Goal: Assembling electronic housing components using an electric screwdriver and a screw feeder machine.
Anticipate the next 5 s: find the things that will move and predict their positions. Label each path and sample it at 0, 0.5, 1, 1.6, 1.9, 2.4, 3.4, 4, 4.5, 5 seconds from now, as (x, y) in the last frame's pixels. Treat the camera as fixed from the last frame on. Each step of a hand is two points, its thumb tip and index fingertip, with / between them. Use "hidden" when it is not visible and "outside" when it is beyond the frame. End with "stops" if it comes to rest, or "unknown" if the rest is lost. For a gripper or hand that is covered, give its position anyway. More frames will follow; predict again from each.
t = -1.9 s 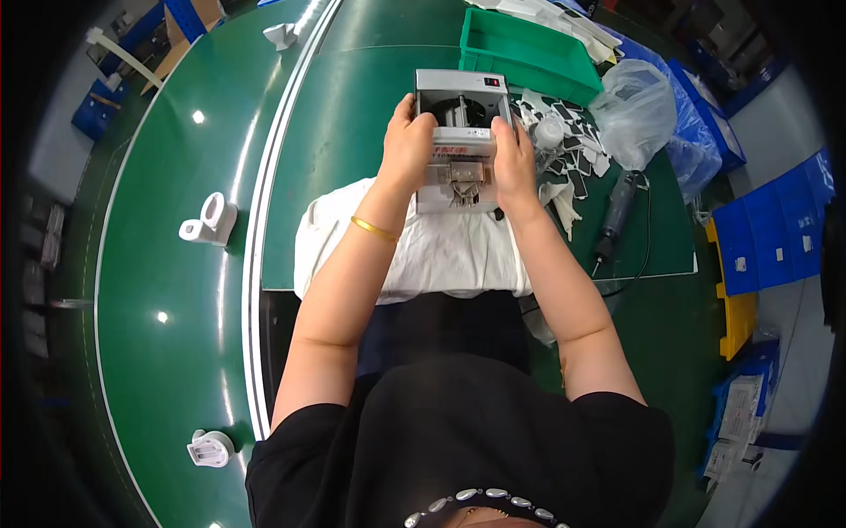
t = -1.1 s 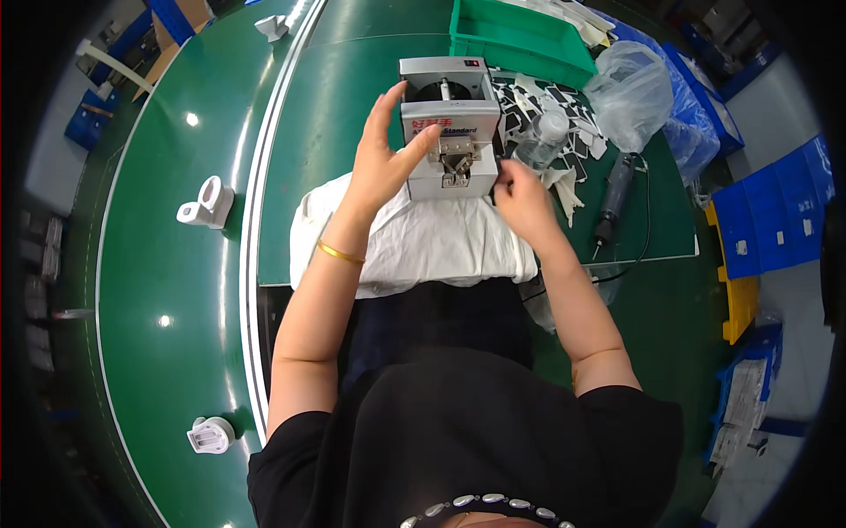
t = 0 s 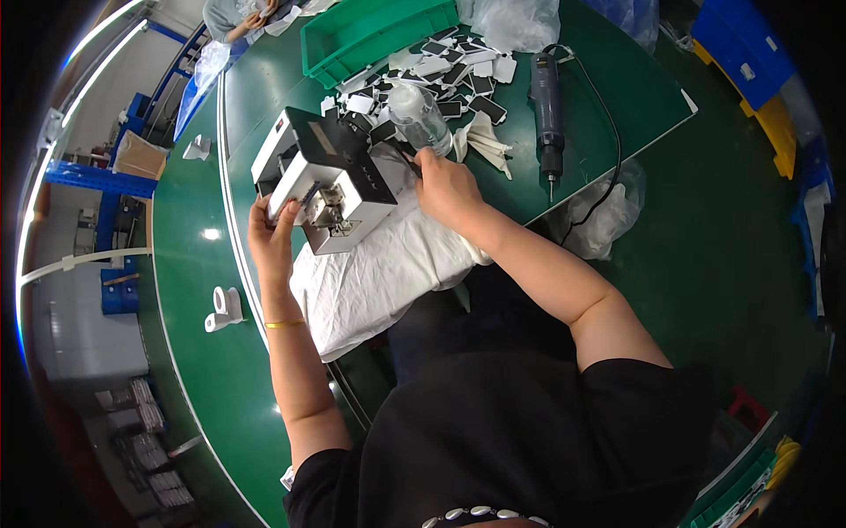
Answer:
grey screw feeder machine: (321, 178) (322, 179) (335, 180) (326, 179) (325, 177) (327, 179) (339, 171) stops
black tweezers: (403, 157) (407, 169) (411, 183) stops
white toilet-shaped housing: (288, 478) (288, 478) (288, 478) (288, 478) (288, 478) (288, 478) (288, 478) (263, 417) (311, 325) (401, 290)
left hand: (294, 203)/(280, 196) (292, 210)/(278, 200) (315, 214)/(301, 205) (323, 212)/(303, 204) (321, 212)/(300, 203) (324, 203)/(299, 192) (320, 260)/(269, 232) (275, 428)/(252, 419) (356, 325)/(321, 295) (442, 314)/(411, 270)
right hand: (421, 181)/(424, 163) (393, 164)/(400, 157) (403, 151)/(365, 114) (414, 142)/(363, 134) (399, 129)/(356, 128) (392, 120)/(358, 121) (421, 311)/(406, 303) (403, 340)/(392, 328) (504, 99)/(509, 90) (495, 85)/(484, 53)

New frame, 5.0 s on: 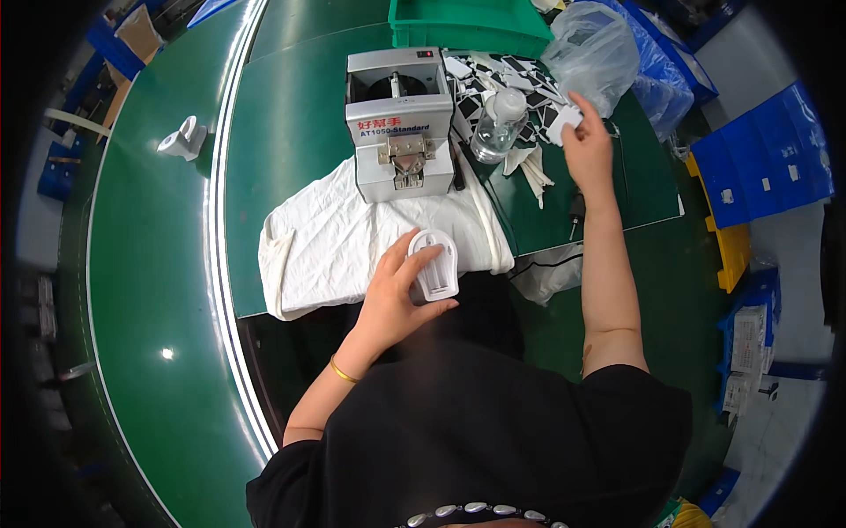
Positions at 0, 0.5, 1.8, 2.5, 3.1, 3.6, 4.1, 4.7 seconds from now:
electric screwdriver: (578, 209) (578, 209) (578, 209) (578, 209) (574, 131) (396, 77) (463, 115) (490, 177)
white battery cover: (563, 124) (437, 264) (442, 297) (429, 266) (436, 275) stops
left hand: (445, 302)/(436, 250) (447, 301)/(402, 225) (431, 291)/(402, 234) (440, 297)/(429, 240) (444, 304)/(448, 260) stops
right hand: (562, 130)/(567, 102) (445, 254)/(438, 237) (446, 282)/(438, 241) (554, 156)/(573, 140) (578, 110)/(575, 80) (364, 110)/(382, 33) (413, 130)/(421, 77) (419, 196)/(434, 138)

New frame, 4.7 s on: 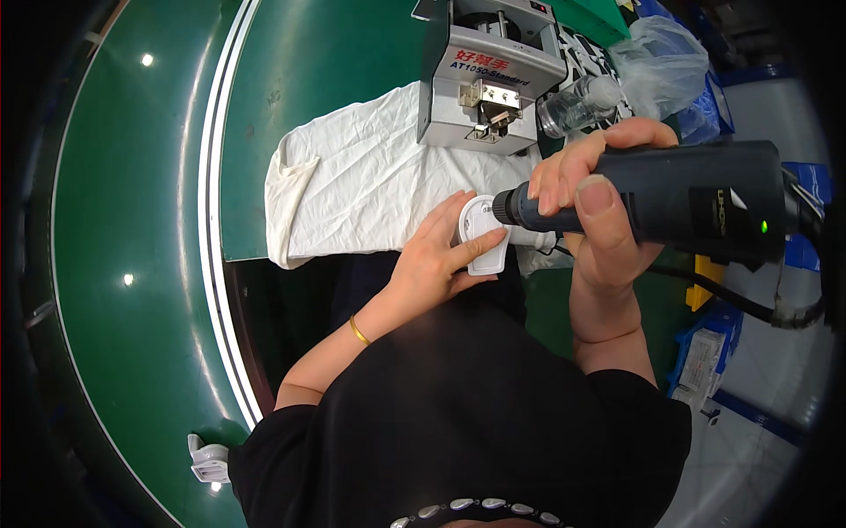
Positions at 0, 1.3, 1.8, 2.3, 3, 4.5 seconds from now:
grey screw feeder machine: (486, 73) (486, 73) (486, 73) (486, 73) (475, 59) (480, 60)
electric screwdriver: (654, 195) (643, 171) (635, 166) (682, 155) stops
clear plastic bottle: (576, 107) (576, 107) (576, 107) (560, 95) (553, 87) (579, 123)
white toilet-shaped housing: (482, 235) (378, 189) (141, 205) (185, 40) stops
pile of black and white covers: (594, 77) (594, 77) (594, 77) (594, 77) (594, 77) (580, 121)
left hand: (486, 275)/(504, 233) (343, 215)/(344, 181) (159, 205)/(146, 218) outside (421, 12)/outside (419, 15)/outside
right hand: (577, 183)/(607, 123) (633, 144)/(634, 146) (632, 138)/(638, 144) (526, 116)/(565, 94) (550, 99)/(556, 69) (593, 98)/(596, 94)

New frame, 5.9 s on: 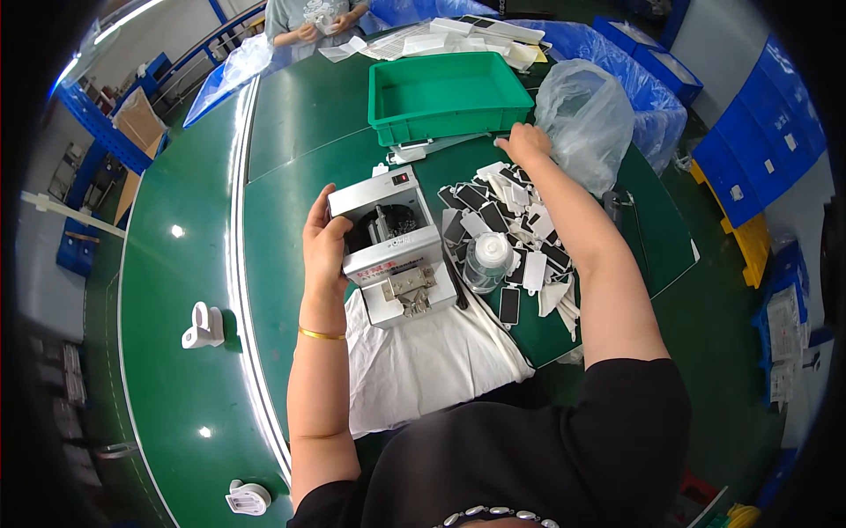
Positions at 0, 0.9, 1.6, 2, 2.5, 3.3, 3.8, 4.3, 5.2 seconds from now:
grey screw feeder machine: (391, 246) (394, 244) (391, 243) (395, 244) (403, 243) (406, 263) stops
white toilet-shaped housing: (247, 498) (247, 498) (247, 498) (247, 498) (247, 498) (234, 441) (378, 437) (474, 417) (453, 410)
white battery cover: hidden hidden hidden hidden hidden hidden (537, 289) (541, 265) (457, 425)
small bunch of white covers: (407, 153) (407, 153) (402, 154) (413, 160) (502, 187) hidden hidden hidden hidden
left hand: (346, 221)/(337, 186) (349, 225)/(339, 188) (350, 224)/(340, 188) (351, 223)/(342, 184) (355, 207)/(339, 186) (244, 452)/(216, 422) (382, 418)/(351, 395) (490, 428)/(455, 354) (480, 423)/(440, 365)
right hand: (503, 141)/(521, 130) (419, 149)/(419, 144) (413, 161)/(417, 155) (422, 170)/(418, 157) (515, 193)/(508, 169) (458, 386)/(444, 369) (471, 373)/(466, 357) (538, 267)/(553, 242) (480, 395)/(464, 382)

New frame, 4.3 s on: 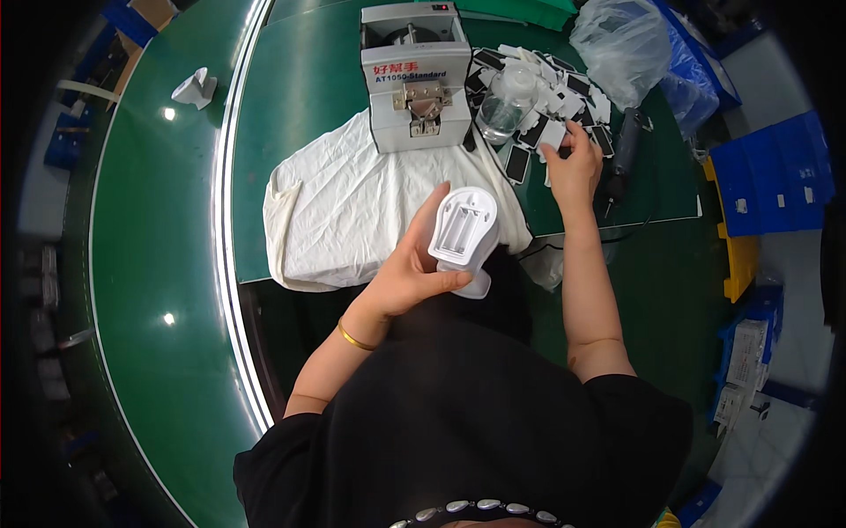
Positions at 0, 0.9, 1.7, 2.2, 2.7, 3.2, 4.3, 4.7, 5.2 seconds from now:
electric screwdriver: (623, 156) (623, 156) (623, 156) (623, 156) (629, 152) (602, 93) (473, 66) (509, 142) (506, 144)
white toilet-shaped housing: (464, 232) (432, 236) (429, 234) (446, 237) stops
white battery cover: (551, 136) (441, 239) (438, 262) (454, 250) (456, 241) (453, 244) stops
left hand: (470, 280)/(446, 187) (456, 282)/(426, 196) (446, 276)/(434, 199) (470, 293)/(427, 184) (462, 274)/(451, 202) (465, 275)/(467, 220) (469, 278)/(472, 229) (470, 276)/(471, 229) unknown
right hand: (546, 143)/(566, 124) (469, 226)/(455, 205) (456, 248)/(451, 195) (467, 227)/(462, 185) (616, 139)/(638, 142) (626, 88)/(619, 41) (445, 99)/(452, 36) (458, 168)/(476, 109) (454, 165)/(471, 110)

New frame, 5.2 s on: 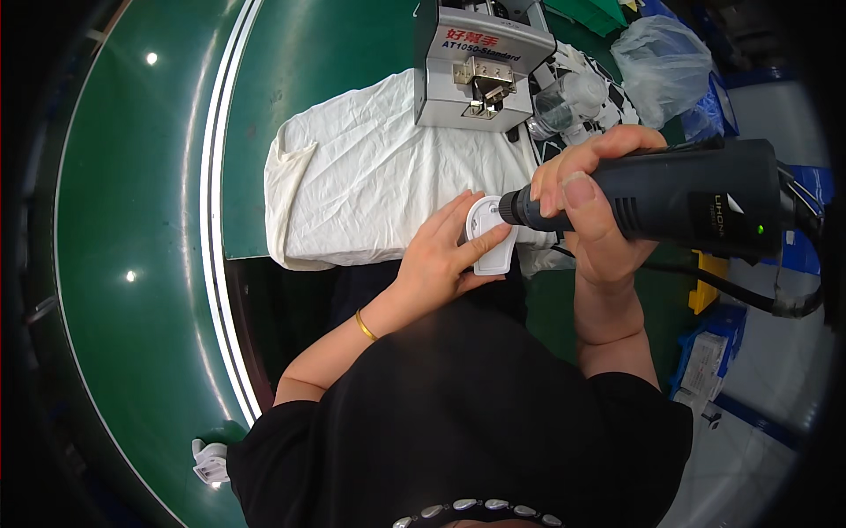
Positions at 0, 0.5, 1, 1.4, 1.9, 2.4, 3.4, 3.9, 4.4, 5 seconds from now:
electric screwdriver: (654, 195) (647, 191) (679, 156) (639, 156) (642, 159) (641, 162) (649, 163) stops
white toilet-shaped housing: (491, 235) (490, 236) (486, 230) (455, 219) (158, 133) (170, 103) stops
white toilet-shaped housing: (210, 461) (210, 461) (210, 461) (210, 461) (210, 461) (210, 461) (638, 290) (576, 260) (528, 244) (506, 231)
white battery cover: hidden hidden hidden hidden hidden hidden (602, 186) (582, 174) (598, 175) (505, 244)
right hand: (564, 181)/(595, 129) (549, 188)/(579, 130) (665, 132)/(671, 126) (630, 141)/(631, 141) (635, 140)/(637, 139) (645, 139)/(658, 143) (556, 223)/(527, 183) (571, 177)/(582, 165) (599, 174)/(604, 137) (507, 238)/(499, 212)

